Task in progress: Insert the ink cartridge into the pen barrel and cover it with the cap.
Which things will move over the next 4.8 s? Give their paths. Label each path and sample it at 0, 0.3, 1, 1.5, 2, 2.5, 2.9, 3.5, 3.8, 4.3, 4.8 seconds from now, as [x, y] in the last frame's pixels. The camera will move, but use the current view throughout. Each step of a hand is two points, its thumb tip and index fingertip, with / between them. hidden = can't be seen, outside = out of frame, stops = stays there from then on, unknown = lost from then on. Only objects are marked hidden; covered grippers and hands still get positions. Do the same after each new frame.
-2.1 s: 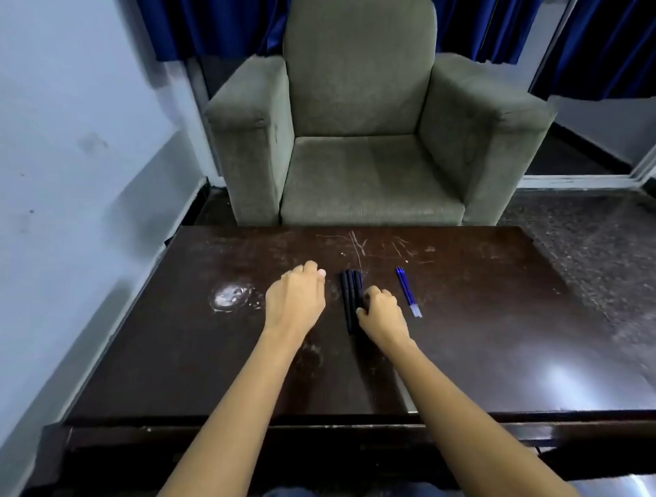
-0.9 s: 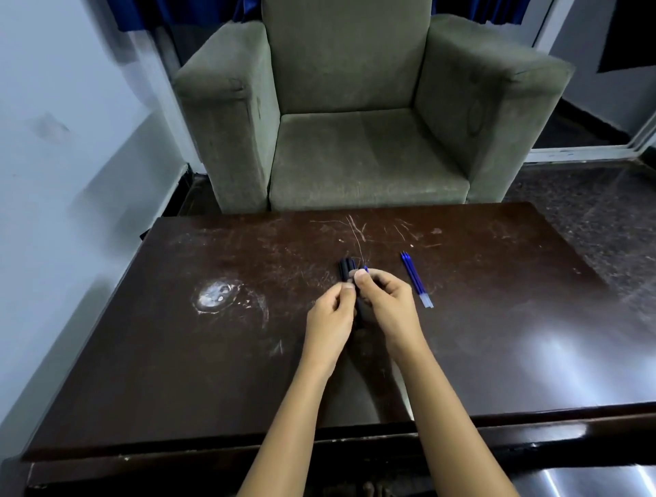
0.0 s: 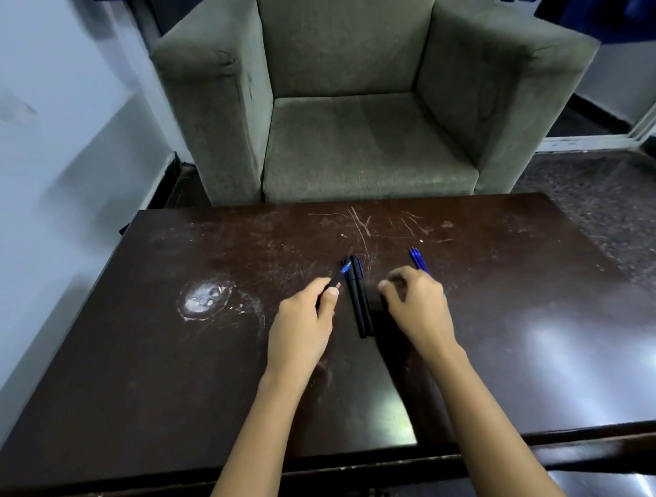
black pen barrel: [325, 292] [340, 296] [337, 295] [346, 296] [350, 294] hidden hidden hidden hidden hidden hidden
black pen grip section with blue tip: [341, 273] [353, 294] [354, 291] [355, 294] [359, 292] [391, 267] hidden hidden hidden [379, 302] [379, 302]
blue ink cartridge: hidden hidden hidden hidden hidden [362, 281] [343, 269] [358, 263] [360, 253] [336, 181] [324, 227]
left hand: [332, 283]/[335, 275] [338, 305]/[335, 294] [339, 293]/[337, 298] [349, 295]/[347, 292] [352, 293]/[354, 285] [340, 285]/[343, 296] [328, 282]/[345, 290] [349, 278]/[367, 281] [339, 280]/[355, 291] [323, 275]/[341, 286] [321, 277]/[339, 285]
right hand: [385, 278]/[388, 273] [362, 290]/[345, 276] [347, 289]/[345, 269] [358, 287]/[351, 288] [357, 282]/[354, 278] [391, 273]/[385, 264] [378, 287]/[386, 286] [349, 274]/[344, 275] [354, 264]/[351, 260] [359, 204]/[352, 199] [350, 225]/[342, 223]

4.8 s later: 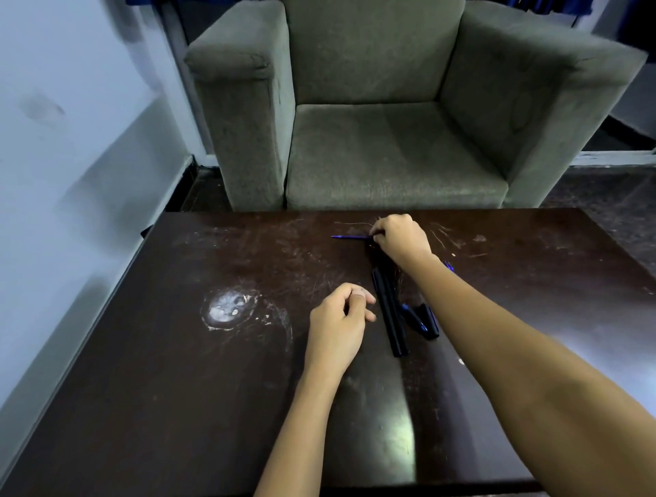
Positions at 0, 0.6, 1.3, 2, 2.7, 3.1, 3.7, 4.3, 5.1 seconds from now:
black pen grip section with blue tip: [413, 318] [413, 318] [413, 318] [413, 318] [413, 318] [413, 318] [419, 294] [426, 267] [415, 275]
blue ink cartridge: [530, 308] [530, 308] [530, 308] [530, 293] [555, 300] [541, 283] [446, 287] [451, 293] [457, 304]
left hand: [355, 291]/[375, 300] [358, 291]/[378, 300] [362, 293]/[380, 293] [377, 291]/[399, 298] [381, 288]/[404, 295] [382, 287]/[400, 289] [377, 285]/[390, 275] [375, 285]/[393, 282] [380, 288]/[395, 284]
right hand: [380, 235]/[370, 233] [380, 234]/[370, 233] [458, 278]/[484, 273] [475, 277]/[486, 287] [429, 257]/[420, 263] [421, 255]/[415, 262] [406, 308]/[413, 299] [422, 266]/[407, 262] [412, 281]/[399, 270]

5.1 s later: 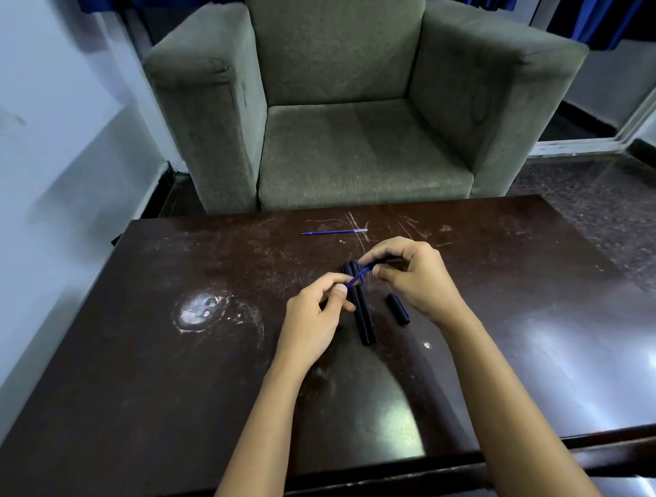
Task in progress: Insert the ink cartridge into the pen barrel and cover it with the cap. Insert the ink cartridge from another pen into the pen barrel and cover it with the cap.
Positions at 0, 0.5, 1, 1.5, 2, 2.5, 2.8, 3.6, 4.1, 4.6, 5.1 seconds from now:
black pen barrel: hidden [334, 304] [335, 302] [336, 304] [336, 302] [335, 303] [330, 299] [350, 283] [336, 282] [356, 283] [391, 294]
black pen cap: [398, 308] [398, 308] [398, 308] [398, 308] [398, 308] [398, 308] [398, 308] [368, 258] [346, 264] [373, 252] [389, 258]
black pen grip section with blue tip: [375, 265] [369, 280] [369, 287] [370, 288] [365, 290] [362, 291] [355, 276] [360, 269] hidden hidden hidden
left hand: [343, 280]/[358, 275] [355, 296]/[355, 284] [353, 299]/[353, 294] [354, 301]/[356, 295] [355, 299]/[357, 294] [354, 297]/[353, 292] [347, 288]/[346, 284] [348, 283]/[349, 279] [340, 286]/[338, 267] [354, 293]/[356, 289] [365, 292]/[364, 289]
right hand: [375, 271]/[360, 261] [363, 293]/[355, 282] [367, 292]/[366, 285] [360, 287]/[365, 288] [359, 278]/[375, 293] [359, 280]/[384, 301] [360, 270]/[373, 281] [377, 246]/[382, 242] [342, 269]/[349, 253] [369, 256]/[383, 242] [385, 277]/[390, 273]

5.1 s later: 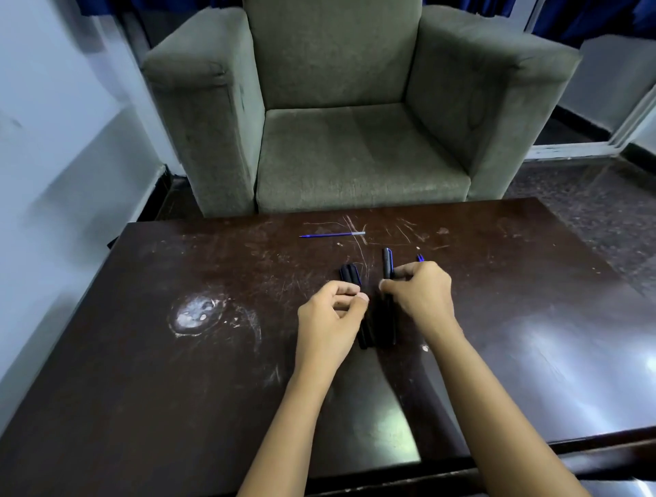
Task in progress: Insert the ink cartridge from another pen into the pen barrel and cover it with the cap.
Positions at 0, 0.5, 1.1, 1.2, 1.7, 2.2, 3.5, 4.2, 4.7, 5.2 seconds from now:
black pen barrel: [390, 297] hidden hidden hidden hidden hidden [404, 327] stops
black pen cap: [387, 260] [378, 273] [377, 266] stops
black pen barrel: [369, 326] [369, 326] [369, 326] [369, 326] [369, 326] [338, 287] [349, 291] [336, 292] [343, 294] [344, 297]
black pen cap: [354, 274] [354, 274] [354, 274] [354, 274] [354, 274] [341, 257] [365, 272] [375, 301] [381, 320] [381, 320]
left hand: [363, 294]/[363, 292] [352, 297]/[355, 292] [345, 295]/[350, 291] [343, 293]/[348, 289] [338, 296]/[344, 292] [335, 289]/[347, 283] [341, 290]/[358, 307] [338, 291]/[341, 281] [346, 293]/[337, 305] [347, 296]/[347, 298]
right hand: [383, 280]/[388, 276] [387, 283]/[388, 289] [386, 275]/[394, 274] [368, 280]/[379, 281] [357, 295]/[373, 302] [344, 276]/[341, 294] [384, 255]/[376, 261] [363, 305]/[365, 295] [361, 284]/[359, 295] [347, 286]/[349, 286]

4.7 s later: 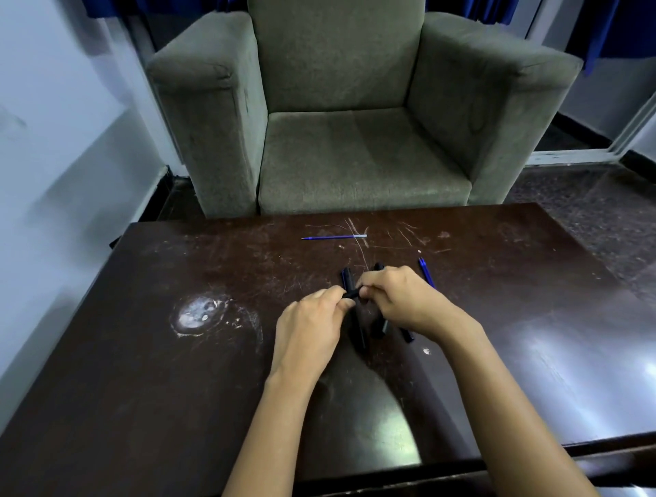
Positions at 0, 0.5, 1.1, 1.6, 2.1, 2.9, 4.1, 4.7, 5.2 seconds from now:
black pen grip section with blue tip: [355, 293] [356, 296] [358, 299] [360, 289] [391, 275] [369, 299] stops
blue ink cartridge: hidden hidden hidden hidden [344, 277] [352, 256] [320, 238] [319, 238] [332, 238]
left hand: [348, 295]/[339, 307] [350, 298]/[348, 300] [349, 300]/[350, 299] [352, 294]/[353, 288] [329, 291]/[342, 302] [329, 288]/[344, 304] [317, 289]/[333, 298] [319, 289]/[335, 298] [318, 285]/[334, 290]
right hand: [363, 286]/[361, 297] [350, 288]/[351, 288] [353, 288]/[355, 289] [362, 293]/[356, 287] [379, 280]/[384, 275] [357, 251]/[356, 254] [341, 240]/[332, 231] [337, 238]/[333, 235] [359, 215]/[362, 212]

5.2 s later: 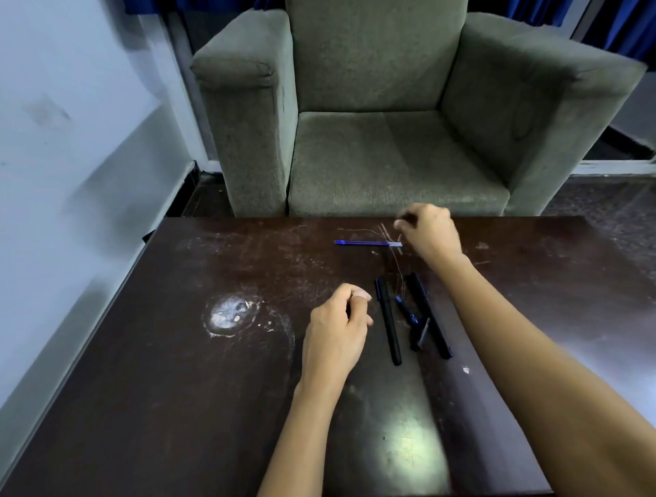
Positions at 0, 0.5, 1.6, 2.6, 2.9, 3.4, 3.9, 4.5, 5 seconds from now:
black pen grip section with blue tip: [407, 312] [407, 312] [407, 312] [403, 305] [402, 303] [414, 268] [413, 271] [387, 297] [385, 297]
blue ink cartridge: hidden [475, 307] [429, 272] [400, 283] [391, 279] [393, 281] [397, 289] [389, 302] hidden
left hand: [357, 294]/[373, 300] [363, 292]/[377, 296] [367, 292]/[383, 292] [369, 295]/[377, 289] [365, 290]/[376, 285] [361, 291]/[376, 280] [365, 296]/[380, 284] [368, 303]/[370, 289] [371, 302]/[374, 291]
right hand: [397, 222]/[400, 219] [460, 296]/[489, 288] [424, 260]/[418, 265] [381, 295]/[376, 288] [403, 305]/[412, 302] [417, 272]/[406, 266] [418, 276]/[405, 267] [391, 295]/[384, 292] [386, 283]/[390, 293]

